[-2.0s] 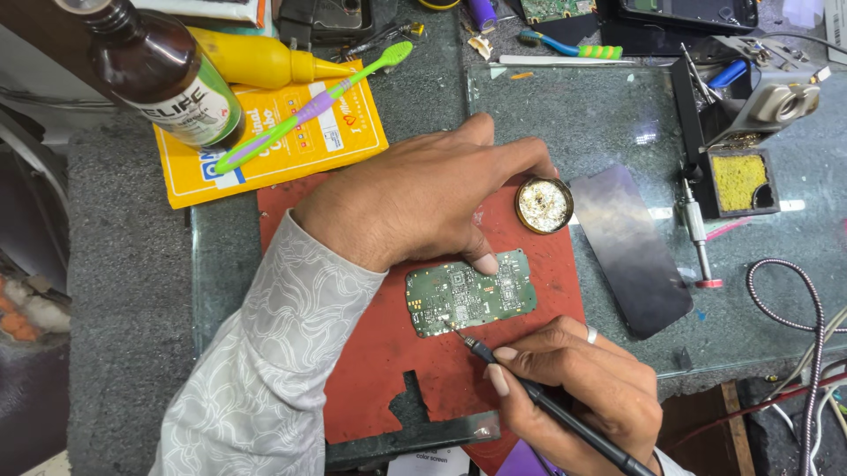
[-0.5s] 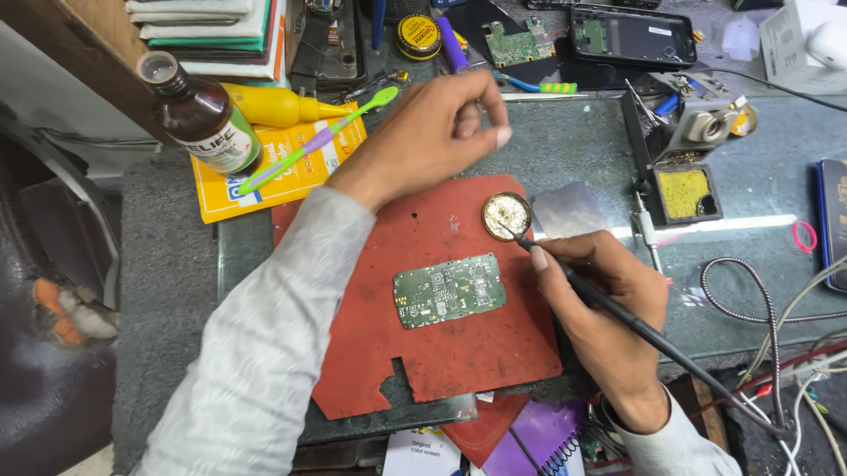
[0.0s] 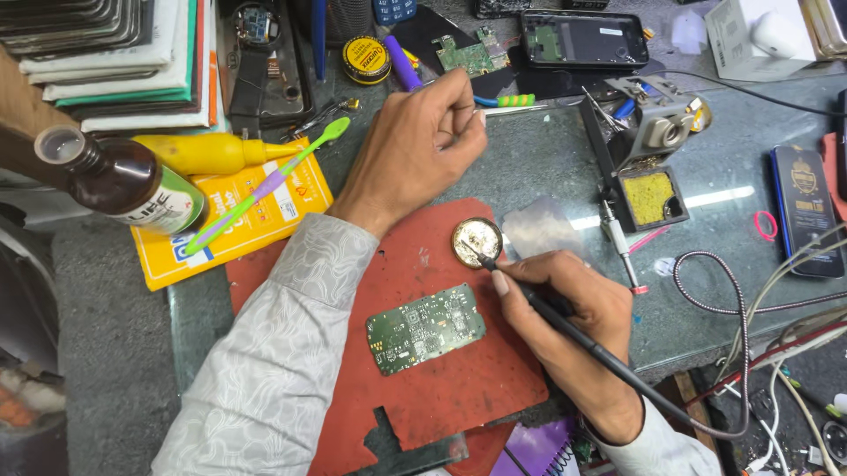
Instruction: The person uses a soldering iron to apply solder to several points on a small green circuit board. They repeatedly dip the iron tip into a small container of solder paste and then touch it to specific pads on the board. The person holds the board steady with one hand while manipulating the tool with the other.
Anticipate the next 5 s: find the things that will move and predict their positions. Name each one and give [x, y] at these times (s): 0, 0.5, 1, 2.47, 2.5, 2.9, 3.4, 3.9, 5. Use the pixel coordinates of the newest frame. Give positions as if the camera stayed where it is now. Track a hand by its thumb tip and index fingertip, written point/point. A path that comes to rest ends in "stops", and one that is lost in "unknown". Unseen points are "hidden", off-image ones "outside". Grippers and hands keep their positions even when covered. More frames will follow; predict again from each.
black soldering iron: [562, 327] [584, 370] [495, 410] [464, 392] [465, 393] [462, 394] [458, 395] stops
left hand: [484, 119]/[456, 123] [470, 92]/[444, 113] [462, 93]/[445, 97] [460, 101]/[453, 79] [460, 101]/[453, 79] [460, 101]/[451, 79] [463, 102]/[448, 92] [464, 104]/[450, 90] [460, 100]/[452, 77]
right hand: [500, 280]/[509, 271] [519, 320]/[516, 305] [453, 385]/[471, 375] [426, 372]/[441, 365] [427, 373]/[442, 366] [425, 373]/[440, 364] [421, 374]/[433, 367] stops

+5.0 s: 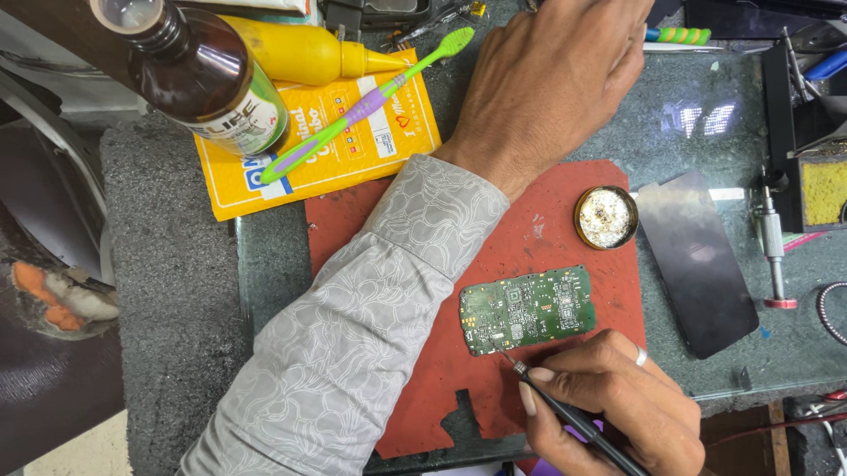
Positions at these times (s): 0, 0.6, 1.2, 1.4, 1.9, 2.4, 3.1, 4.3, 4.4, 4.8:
black soldering iron: [574, 418] [572, 421] [570, 421] [570, 420] [569, 419] [565, 420] [564, 417] [564, 417] [570, 420] [655, 450]
left hand: [636, 32]/outside [635, 34]/outside [636, 33]/outside [635, 35]/outside [634, 35]/outside [634, 33]/outside [636, 31]/outside [632, 34]/outside [632, 34]/outside [646, 37]/[627, 26]
right hand: [524, 377]/[547, 374] [522, 383]/[542, 380] [517, 383]/[538, 381] [519, 384]/[539, 377] [519, 384]/[541, 382] [514, 383]/[537, 383] [513, 385]/[532, 378] [514, 381]/[537, 378] [521, 384]/[544, 378] [614, 389]/[650, 399]

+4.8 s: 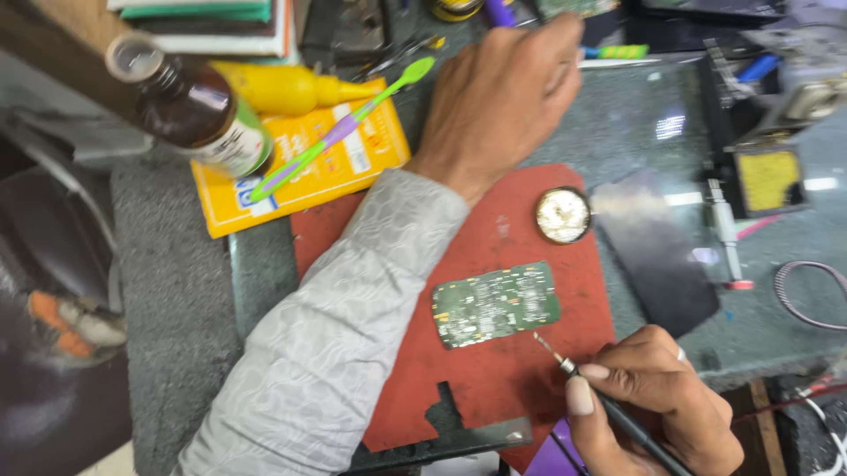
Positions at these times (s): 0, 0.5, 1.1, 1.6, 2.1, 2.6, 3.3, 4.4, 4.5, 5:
black soldering iron: [619, 418] [749, 367] [752, 383] [739, 413] [735, 436] [721, 401] [746, 359] [694, 344] [728, 355] [664, 459]
small green circuit board: [495, 304] [495, 304] [502, 302] [512, 310] [509, 304] [509, 299] [493, 342] [483, 340] [484, 340] [494, 335]
left hand: [578, 53]/[562, 46] [653, 40]/[593, 66] [534, 364]/[501, 309] [532, 378]/[509, 332] [529, 370]/[502, 320] [511, 357]/[497, 292] [508, 346]/[506, 306] [481, 412]/[453, 356] [483, 411]/[456, 357] [501, 403]/[484, 330]
right hand: [581, 367]/[612, 370] [689, 295]/[711, 285] [700, 324]/[689, 292] [699, 355]/[690, 317] [694, 368]/[678, 338] [699, 345]/[697, 319] [679, 312]/[677, 276] [628, 294]/[630, 267] [667, 294]/[674, 264] [603, 403]/[617, 390]

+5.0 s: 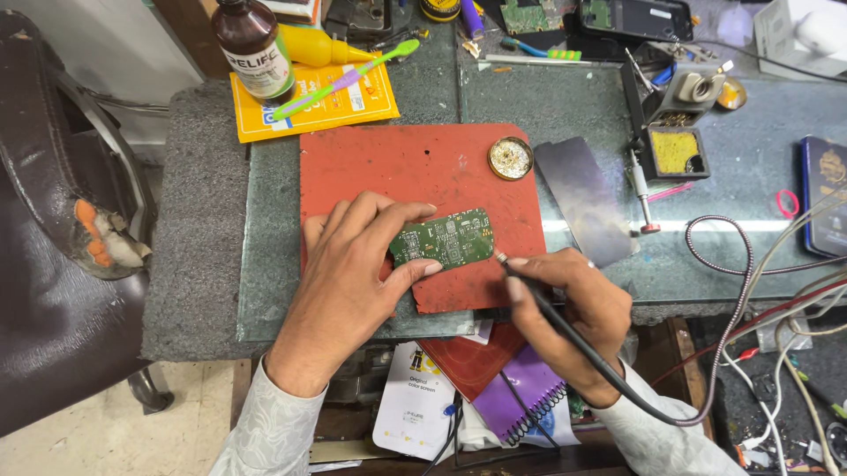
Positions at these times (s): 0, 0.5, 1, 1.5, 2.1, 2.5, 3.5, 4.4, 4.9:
black soldering iron: [559, 321] [530, 321] [527, 316] [530, 316] [530, 317] [530, 314] [537, 316] [531, 310] [533, 310]
right hand: [518, 282]/[526, 266] [493, 296]/[510, 288] [489, 289]/[507, 284] [490, 291]/[505, 280] [492, 293]/[507, 283] [493, 289]/[507, 282] stops

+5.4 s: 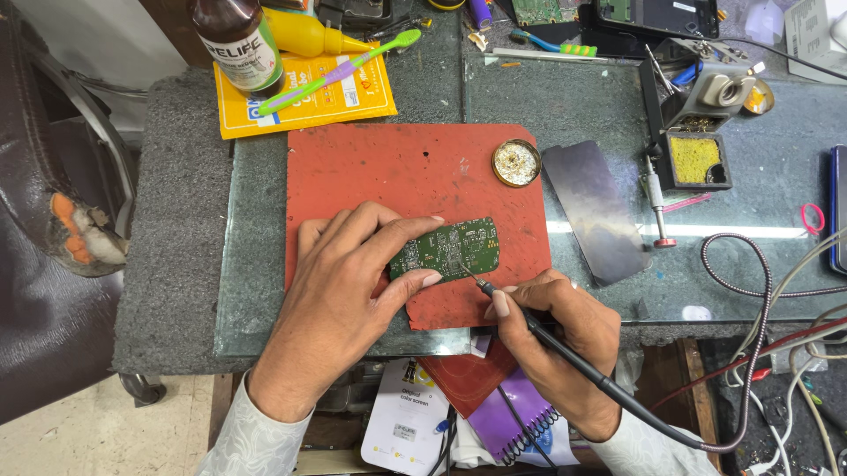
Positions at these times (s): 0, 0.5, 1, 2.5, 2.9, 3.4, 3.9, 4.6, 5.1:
black soldering iron: [540, 332] [539, 337] [537, 335] [591, 243] [610, 221] [622, 217] [566, 314] [543, 329] [541, 328]
right hand: [500, 300]/[516, 309] [494, 302]/[514, 309] [493, 300]/[512, 312] [539, 202]/[540, 183] [557, 178]/[543, 186] [571, 176]/[549, 188] [519, 299]/[527, 276] [498, 300]/[511, 289] [497, 300]/[512, 292]

